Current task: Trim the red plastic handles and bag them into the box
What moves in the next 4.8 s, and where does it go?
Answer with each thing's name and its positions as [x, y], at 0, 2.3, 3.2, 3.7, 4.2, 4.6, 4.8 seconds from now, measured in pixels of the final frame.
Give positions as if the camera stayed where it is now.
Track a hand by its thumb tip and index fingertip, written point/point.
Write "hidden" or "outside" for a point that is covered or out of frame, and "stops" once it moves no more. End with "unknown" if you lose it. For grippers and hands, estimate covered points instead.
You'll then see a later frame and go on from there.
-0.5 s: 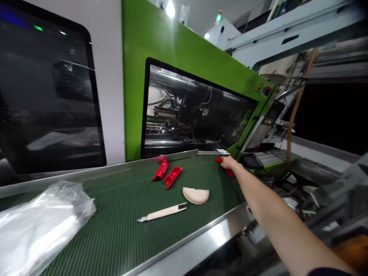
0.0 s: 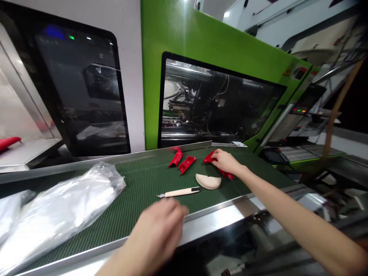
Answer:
cream-handled trimming knife: [179, 192] outside outside outside outside outside outside
red plastic handle: [187, 164] hidden hidden hidden hidden hidden outside
right hand: [210, 161]/[211, 157] outside outside outside outside unknown

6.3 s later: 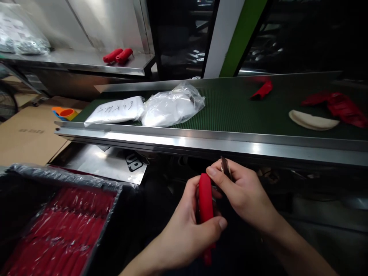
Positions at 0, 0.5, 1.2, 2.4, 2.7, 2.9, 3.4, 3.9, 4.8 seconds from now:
cream-handled trimming knife: [225, 169] [205, 180] [220, 166] [236, 180] [217, 188] [212, 187] [211, 190] [218, 189] [230, 180]
red plastic handle: [206, 211] [185, 209] [189, 212] [201, 231] [197, 231] [196, 231] [195, 233] [196, 237] [193, 244]
left hand: [228, 218]/[214, 183] [201, 202]/[192, 180] [204, 211]/[197, 184] [214, 221]/[215, 193] [209, 220]/[214, 192] [207, 221]/[212, 193] [208, 225]/[212, 194] [206, 226]/[214, 198] [199, 220]/[217, 233]
right hand: [207, 168]/[211, 183] [220, 190]/[203, 173] [228, 182]/[217, 166] [225, 188]/[225, 169] [229, 205]/[217, 188] [227, 206]/[215, 192] [226, 206]/[214, 192] [232, 205]/[221, 194] [240, 193]/[230, 179]

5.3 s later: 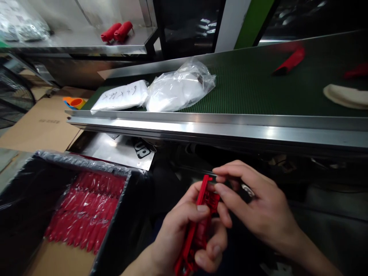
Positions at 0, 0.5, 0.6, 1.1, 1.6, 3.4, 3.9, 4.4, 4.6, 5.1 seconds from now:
cream-handled trimming knife: [246, 189] [218, 176] [218, 176] [225, 175] [265, 152] hidden hidden hidden [361, 179] [278, 199]
red plastic handle: [198, 225] [192, 223] [192, 224] [194, 226] [197, 234] [244, 71] [233, 91] stops
red plastic handle: [290, 61] [290, 61] [290, 61] [290, 61] [290, 61] [290, 61] [293, 47] [331, 96] [263, 158] [221, 176]
left hand: [207, 206]/[220, 196] [191, 183]/[221, 217] [191, 184]/[222, 218] [192, 186]/[222, 224] [197, 194]/[220, 218] [246, 81]/[242, 73] [293, 61]/[283, 54] [294, 110]/[302, 86] [242, 169]/[238, 149] [210, 181]/[207, 162]
right hand: [218, 184]/[213, 173] [232, 191]/[220, 180] [231, 190]/[217, 181] [230, 188]/[216, 180] [253, 173]/[256, 148] unknown

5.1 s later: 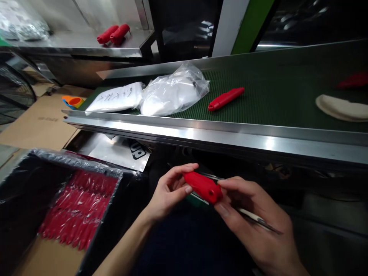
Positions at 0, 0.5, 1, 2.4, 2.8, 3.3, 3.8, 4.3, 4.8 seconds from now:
cream-handled trimming knife: [251, 216] [209, 223] [204, 228] [187, 188] [186, 189] [186, 188] [188, 206] [185, 226] [202, 223]
red plastic handle: [203, 186] [177, 200] [179, 200] [164, 220] [165, 219] [165, 221] [160, 224] [153, 205] [158, 194]
left hand: [193, 190]/[192, 171] [174, 189]/[169, 162] [176, 192]/[170, 163] [169, 209]/[178, 189] [168, 207]/[178, 189] [169, 208]/[178, 190] [159, 185]/[174, 183] [153, 168]/[168, 165] [157, 161]/[169, 160]
right hand: [218, 203]/[218, 187] [185, 213]/[185, 201] [176, 221]/[182, 219] [206, 205]/[183, 187] [204, 204]/[184, 190] [204, 205]/[184, 189] [196, 218]/[176, 206] [194, 235]/[170, 226] [185, 227]/[179, 200]

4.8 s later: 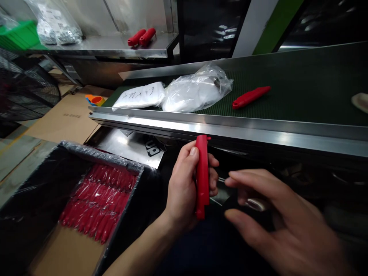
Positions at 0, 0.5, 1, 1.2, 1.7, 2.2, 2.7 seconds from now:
cream-handled trimming knife: [254, 204] [260, 161] [242, 168] [239, 170] [251, 163] [238, 174] [246, 170]
red plastic handle: [202, 177] [223, 197] [216, 197] [217, 197] [219, 200] [219, 205] [224, 204]
left hand: [198, 147]/[207, 147] [243, 192]/[232, 177] [237, 187]/[226, 171] [235, 187]/[224, 170] [237, 194]/[229, 176] [229, 197]/[236, 179] [226, 196]/[243, 184]
right hand: [230, 210]/[227, 182] [237, 158]/[238, 174] [253, 185]/[242, 165] [255, 188]/[240, 168] [265, 182]/[253, 162] [257, 189]/[243, 172] [263, 190]/[246, 178]

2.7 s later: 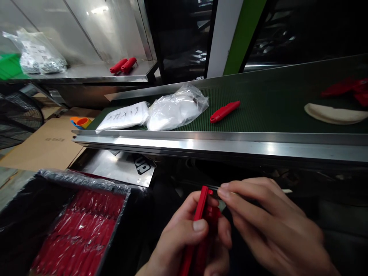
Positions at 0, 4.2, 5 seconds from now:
cream-handled trimming knife: [221, 189] [262, 122] [262, 122]
red plastic handle: [200, 230] hidden [145, 218]
left hand: [202, 220]/[218, 205] [196, 257]/[187, 269] [154, 223]/[143, 199]
right hand: [238, 208]/[219, 199] [173, 118]/[180, 119] [135, 226]/[141, 227]

